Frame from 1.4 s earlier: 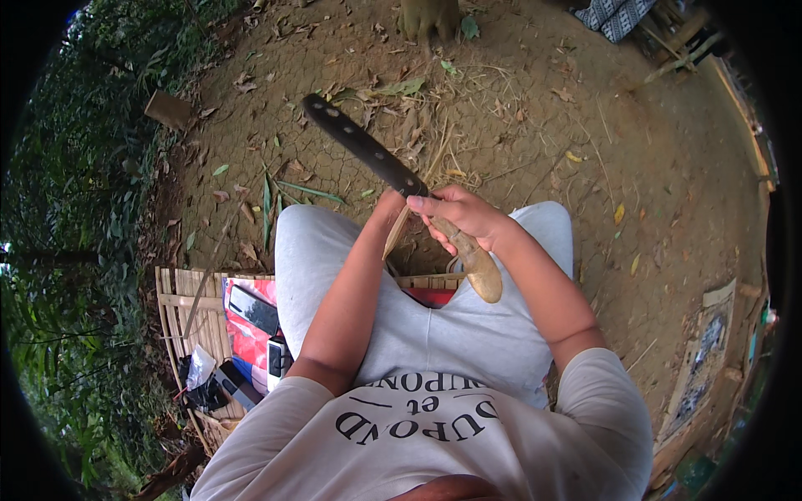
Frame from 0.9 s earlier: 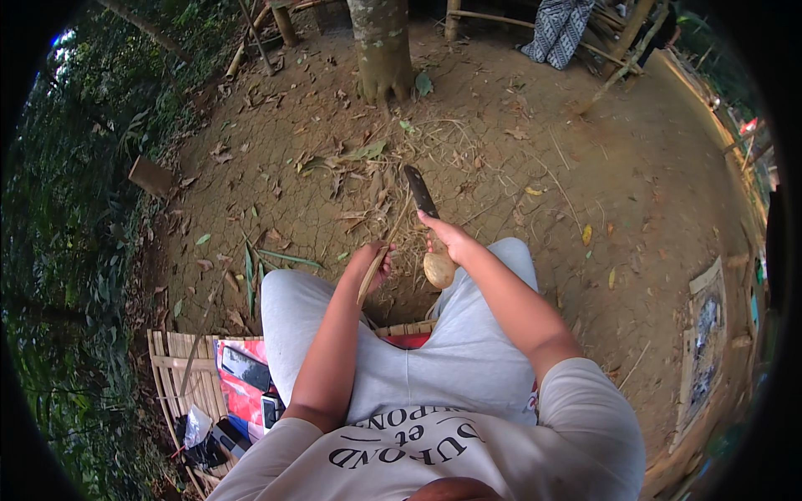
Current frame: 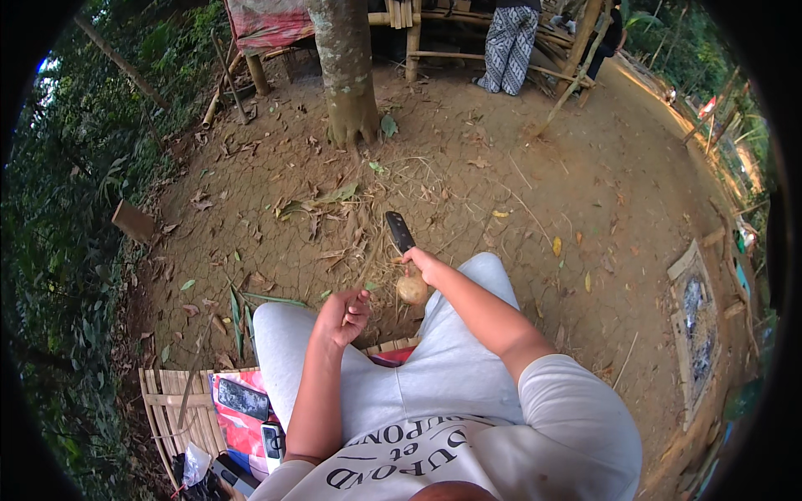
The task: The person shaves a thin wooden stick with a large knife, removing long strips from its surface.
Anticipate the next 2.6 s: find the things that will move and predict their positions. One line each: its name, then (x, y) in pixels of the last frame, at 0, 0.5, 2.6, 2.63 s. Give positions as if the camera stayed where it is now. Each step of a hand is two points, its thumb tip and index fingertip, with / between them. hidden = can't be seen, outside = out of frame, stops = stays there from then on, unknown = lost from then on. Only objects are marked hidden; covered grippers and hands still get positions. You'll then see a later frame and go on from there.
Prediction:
large knife with wooden handle: (405, 243) (410, 240) (386, 257) (386, 257)
thin wooden stick: (362, 278) (362, 289) (344, 294) (346, 291)
left hand: (358, 290)/(361, 294) (357, 291)/(358, 300) (336, 287)/(351, 290) (338, 287)/(352, 291)

